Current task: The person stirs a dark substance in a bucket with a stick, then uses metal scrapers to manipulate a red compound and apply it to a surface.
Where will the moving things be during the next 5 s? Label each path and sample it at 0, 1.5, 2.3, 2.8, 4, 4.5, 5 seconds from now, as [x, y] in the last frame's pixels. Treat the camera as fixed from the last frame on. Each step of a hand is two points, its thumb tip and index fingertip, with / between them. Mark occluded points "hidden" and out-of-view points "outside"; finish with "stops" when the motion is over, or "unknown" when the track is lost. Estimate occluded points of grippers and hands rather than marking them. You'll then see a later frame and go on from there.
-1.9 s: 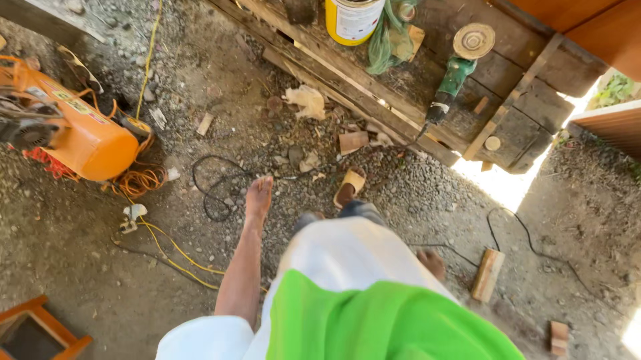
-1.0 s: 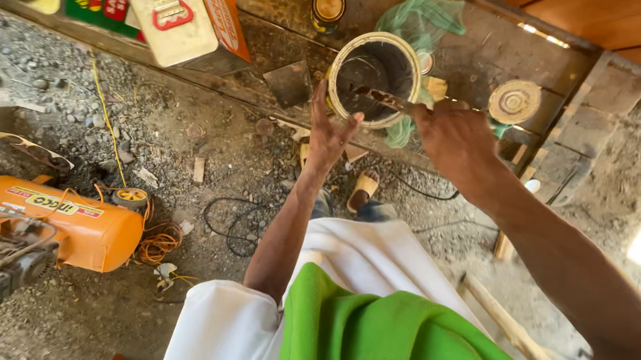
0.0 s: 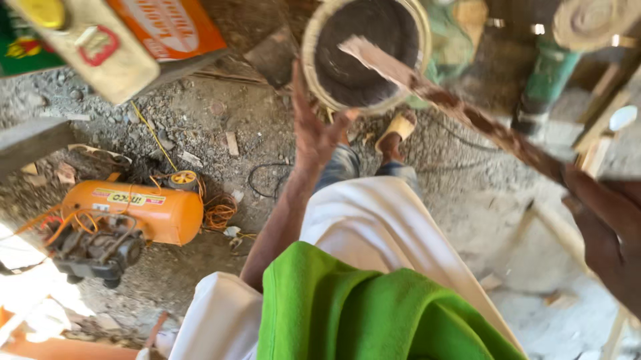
yellow and white filler can: [366, 52] [302, 48] [290, 36] [270, 14] hidden outside outside
wooden stirring stick: [466, 112] [523, 137] [508, 172] [457, 147] [456, 142] [448, 132] [460, 163]
left hand: [354, 115]/[297, 66] [353, 111]/[294, 61] [357, 105]/[281, 52] [335, 74]/[262, 9] unknown
right hand: [567, 205]/[568, 173] [528, 192]/[531, 161] [501, 202]/[504, 178] [450, 179]/[456, 151] [452, 185]/[457, 160] [439, 169]/[450, 141] [444, 205]/[461, 177]

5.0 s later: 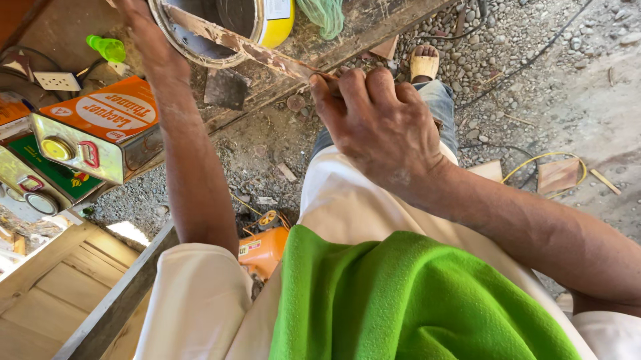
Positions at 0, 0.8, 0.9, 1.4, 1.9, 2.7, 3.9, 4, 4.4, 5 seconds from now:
yellow and white filler can: [220, 25] [214, 22] [212, 15] [211, 26] [204, 20] [219, 24] [236, 20] [234, 21] [234, 7] [248, 24]
wooden stirring stick: [290, 66] [289, 57] [290, 55] [294, 67] [278, 52] [291, 60] [297, 49] [296, 49] [293, 26] [312, 64]
left hand: [158, 1]/outside [114, 33]/[118, 5] [104, 18]/outside outside [106, 26]/outside [106, 23]/outside [123, 4]/outside [132, 6]/outside [141, 13]/[138, 1] outside
right hand: [337, 113]/[321, 77] [323, 82]/[319, 66] [325, 96]/[319, 73] [339, 91]/[328, 70] [320, 83]/[313, 62] [337, 92]/[326, 74] [340, 92]/[326, 54] [336, 85]/[324, 49] [329, 65]/[313, 19] [341, 93]/[329, 60]

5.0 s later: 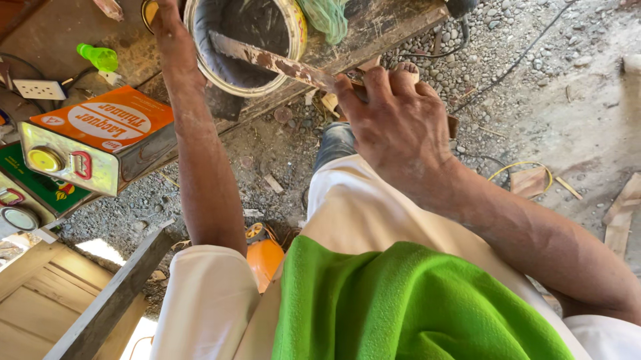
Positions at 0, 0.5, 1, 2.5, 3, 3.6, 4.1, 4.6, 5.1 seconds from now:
yellow and white filler can: [245, 40] [260, 53] [261, 49] [256, 49] [259, 27] stops
wooden stirring stick: [325, 81] [326, 96] [352, 89] [323, 90] [324, 57] [418, 50] [421, 39] [392, 18] [389, 9]
square metal scraper: [224, 103] [224, 103] [224, 103] [224, 103] [224, 103] [224, 103] [221, 93] [217, 114] [222, 143]
left hand: [162, 0]/outside [173, 22]/[172, 35] [173, 22]/[191, 18] [161, 45]/[199, 14] [165, 34]/outside [230, 107]/[233, 111] [234, 98]/[235, 107] [228, 123]/[226, 123] [220, 151]/[221, 144]
right hand: [352, 108]/[342, 78] [351, 120]/[348, 99] [396, 104]/[373, 90] [362, 124]/[349, 100] [383, 90]/[369, 64] [533, 89]/[516, 85] [540, 87]/[528, 81] [511, 77]/[498, 75] [496, 76]/[479, 56]

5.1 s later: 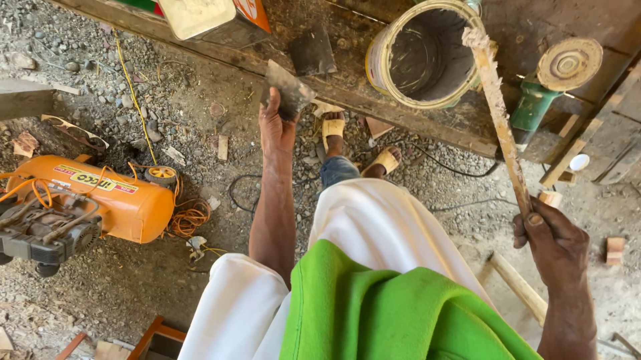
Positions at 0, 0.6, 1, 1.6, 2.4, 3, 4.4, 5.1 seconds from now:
yellow and white filler can: [425, 56] [425, 56] [425, 56] [425, 56] [424, 58] [424, 55] [437, 51] [458, 35]
wooden stirring stick: [503, 128] [470, 118] [477, 118] [470, 68] [468, 86] [477, 59] [492, 32] [517, 40]
square metal scraper: [288, 90] [318, 117] [303, 133] [405, 149] [419, 145] [423, 147] hidden hidden
left hand: [274, 93]/[273, 87] [312, 118]/[309, 111] [297, 129]/[299, 124] [403, 165]/[407, 159] [418, 156]/[423, 148] [422, 159]/[421, 157] [433, 148]/[442, 137] [441, 130]/[454, 104]
right hand: [532, 217]/[529, 199] [511, 188]/[506, 180] [524, 182]/[526, 173] [504, 88]/[488, 58] [494, 107]/[483, 80] [511, 99]/[500, 63] [551, 42]/[519, 21] [576, 41]/[549, 24]

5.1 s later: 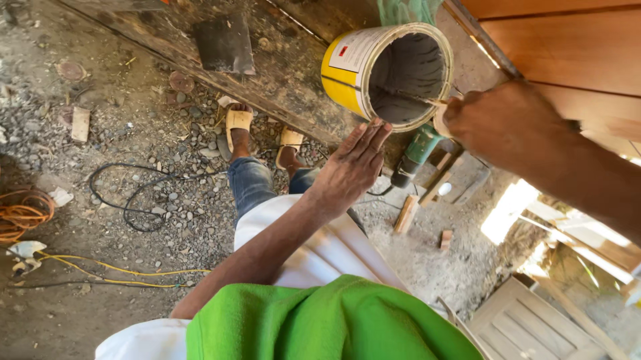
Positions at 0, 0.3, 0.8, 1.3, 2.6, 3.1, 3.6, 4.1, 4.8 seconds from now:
yellow and white filler can: [388, 77] [395, 79] [403, 80] [403, 79] [425, 94] [397, 88] [384, 79] [397, 77] [407, 69]
wooden stirring stick: [439, 103] [460, 85] [441, 117] [445, 112] [458, 130] [452, 94] hidden hidden hidden
square metal scraper: hidden hidden hidden hidden [379, 162] [344, 133] [348, 126] [351, 126] hidden
left hand: [362, 166]/[376, 144] [374, 167]/[376, 146] [374, 170]/[384, 148] [379, 167]/[385, 152] [380, 167]/[369, 161] [340, 137]/[334, 126] [338, 124]/[338, 125] [346, 130]/[341, 124] [356, 131]/[349, 123]
right hand: [482, 119]/[465, 97] [519, 108]/[497, 85] [486, 130]/[473, 116] [482, 146]/[480, 134] [475, 168]/[481, 155] [471, 164]/[473, 147] [463, 132]/[462, 119] [470, 133]/[470, 123] [482, 121]/[482, 114]

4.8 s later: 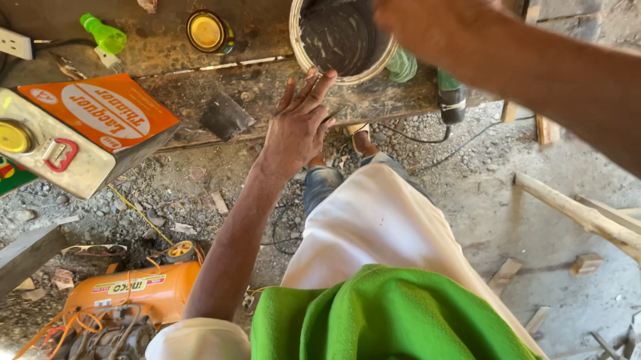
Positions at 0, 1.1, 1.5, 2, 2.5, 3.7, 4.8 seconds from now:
yellow and white filler can: [343, 35] [343, 32] [342, 22] stops
wooden stirring stick: hidden [388, 26] [512, 60] [500, 115] [505, 110] [467, 56] [487, 112]
square metal scraper: hidden [341, 120] [312, 149] [381, 119] [399, 131] [462, 109] [415, 80]
left hand: [335, 121]/[325, 119] [341, 122]/[330, 126] [302, 147]/[303, 144] [342, 117]/[352, 106] [363, 134]/[380, 116] [412, 121]/[452, 94] [372, 98]/[415, 81]
right hand: [442, 27]/[435, 22] [457, 40]/[418, 5] outside [619, 151]/[604, 129] [595, 155]/[595, 136] [530, 171]/[522, 139] [542, 177]/[538, 155]

